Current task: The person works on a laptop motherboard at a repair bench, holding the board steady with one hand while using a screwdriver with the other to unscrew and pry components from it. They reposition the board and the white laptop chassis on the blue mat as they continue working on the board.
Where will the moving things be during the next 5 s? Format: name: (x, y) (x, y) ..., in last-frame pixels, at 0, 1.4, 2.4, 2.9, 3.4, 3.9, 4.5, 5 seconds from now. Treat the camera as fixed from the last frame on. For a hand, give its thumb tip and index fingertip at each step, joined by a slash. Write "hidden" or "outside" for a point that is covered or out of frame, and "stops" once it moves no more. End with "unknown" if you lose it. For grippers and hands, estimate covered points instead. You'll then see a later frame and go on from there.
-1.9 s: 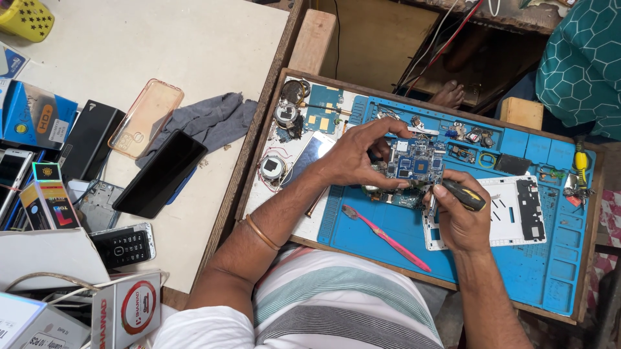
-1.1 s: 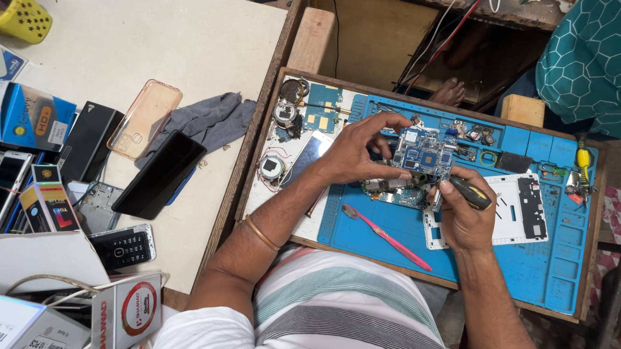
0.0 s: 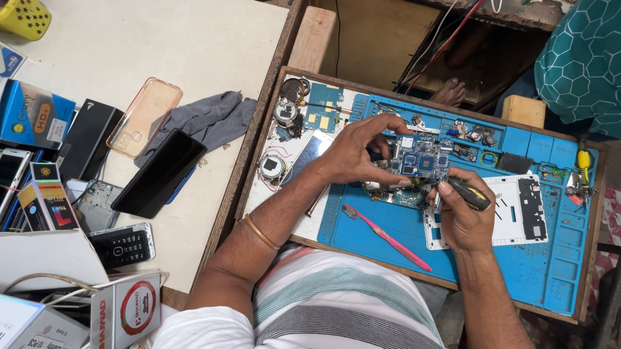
blue circuit board: (422, 160) (420, 159) (411, 157) (412, 159) (410, 148) (400, 154) stops
black and yellow screwdriver: (468, 193) (466, 194) (458, 192) (456, 189) (457, 185) (442, 192) (434, 207) (445, 203)
black smartphone: (159, 174) (159, 174) (159, 174) (159, 174) (159, 174) (159, 174) (176, 172) (166, 178)
left hand: (403, 187)/(406, 132) (402, 185)/(408, 127) (402, 180)/(408, 130) (403, 180)/(410, 129) (400, 170)/(400, 122) (396, 168)/(400, 122) (200, 147)/(172, 122) (198, 157)/(194, 146)
right hand: (443, 185)/(444, 171) (440, 186)/(443, 172) (433, 186)/(432, 172) (432, 183)/(429, 171) (432, 180)/(443, 160) (410, 196)/(433, 169) (409, 223)/(435, 188) (444, 215)/(466, 191)

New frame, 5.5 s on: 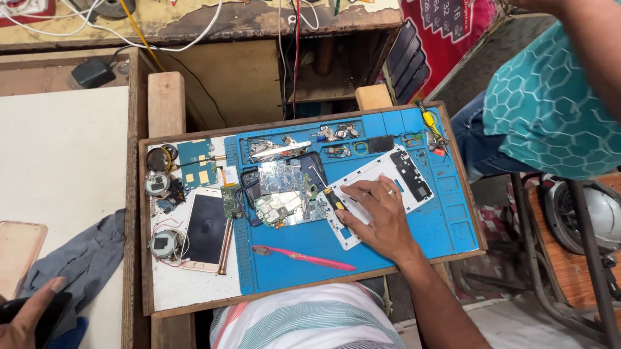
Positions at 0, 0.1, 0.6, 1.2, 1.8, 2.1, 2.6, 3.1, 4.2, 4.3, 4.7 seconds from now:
black smartphone: (34, 318) (29, 326) (263, 278) (421, 222) (561, 208) (523, 212) (454, 289) (368, 287) (231, 321) (226, 323) (223, 328)
left hand: (72, 284)/(52, 287) (71, 289)/(47, 294) (259, 254)/(257, 254) (262, 268)/(255, 253) (257, 335)/(236, 338) (258, 334)/(233, 343) (259, 335)/(235, 337) (291, 323)/(289, 286) (242, 336)/(259, 292) (241, 337)/(254, 293) (245, 328)/(247, 307)
right hand: (339, 214)/(345, 190) (340, 215)/(345, 193) (307, 315)/(290, 260) (398, 246)/(384, 198) (515, 207)/(552, 183) (506, 223)/(508, 190) (452, 299)/(438, 262) (384, 300)/(370, 262) (290, 327)/(276, 293) (301, 314)/(290, 281) (436, 193)/(447, 179)

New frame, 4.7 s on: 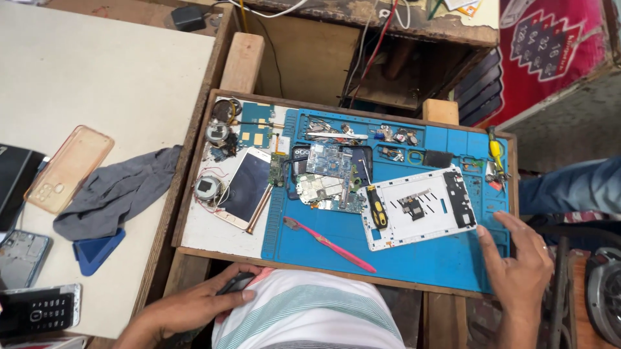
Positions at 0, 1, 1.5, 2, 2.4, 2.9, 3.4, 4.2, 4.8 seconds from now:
wooden tray with blue repair mat: (355, 190) (355, 190) (347, 189) (342, 185) (338, 171) (317, 153) (280, 140) (334, 171) (351, 186)
left hand: (254, 293)/(258, 276) (252, 237)/(247, 227) (254, 213)/(246, 204) (263, 207)/(256, 196) (262, 195)/(256, 185) (258, 181)/(254, 171) (300, 192)/(298, 178) (299, 199)/(297, 186) (322, 218)/(322, 204)
right hand: (480, 228)/(498, 217) (496, 222)/(517, 201) (501, 222)/(502, 199) (502, 223)/(499, 199) (514, 212)/(512, 190) (489, 186)/(484, 171) (445, 178)/(445, 161) (496, 212)/(490, 200) (505, 206)/(504, 192)

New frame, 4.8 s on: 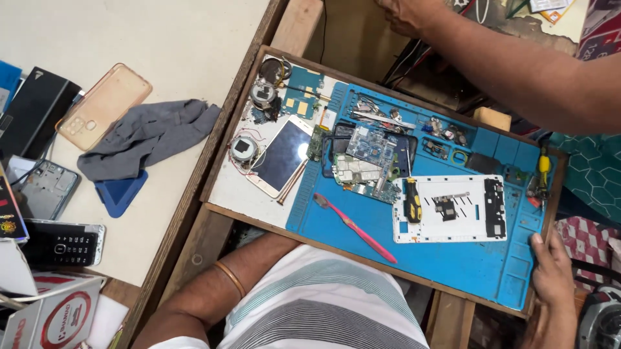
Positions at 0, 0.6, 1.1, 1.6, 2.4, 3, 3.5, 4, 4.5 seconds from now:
blue circuit board: (372, 147) (372, 147) (372, 147) (372, 147) (372, 147) (372, 147) (369, 155) (364, 155) (357, 129)
black smartphone: hidden hidden (283, 260) (120, 168) (106, 169) (102, 181) stops
left hand: (345, 206)/(347, 192) (309, 222)/(311, 208) (277, 268)/(292, 243) (118, 173)/(111, 166) (98, 177)/(96, 134) (148, 122)/(135, 87) (356, 177)/(375, 123) (361, 171)/(355, 133) (360, 135)/(364, 125)
right hand: (534, 232)/(534, 217) (528, 228)/(544, 216) (530, 229)/(544, 221) (524, 229)/(543, 224) (531, 231)/(542, 221) (526, 234)/(563, 227) (387, 233)/(401, 216) (389, 206)/(401, 187) (424, 195)/(425, 181)

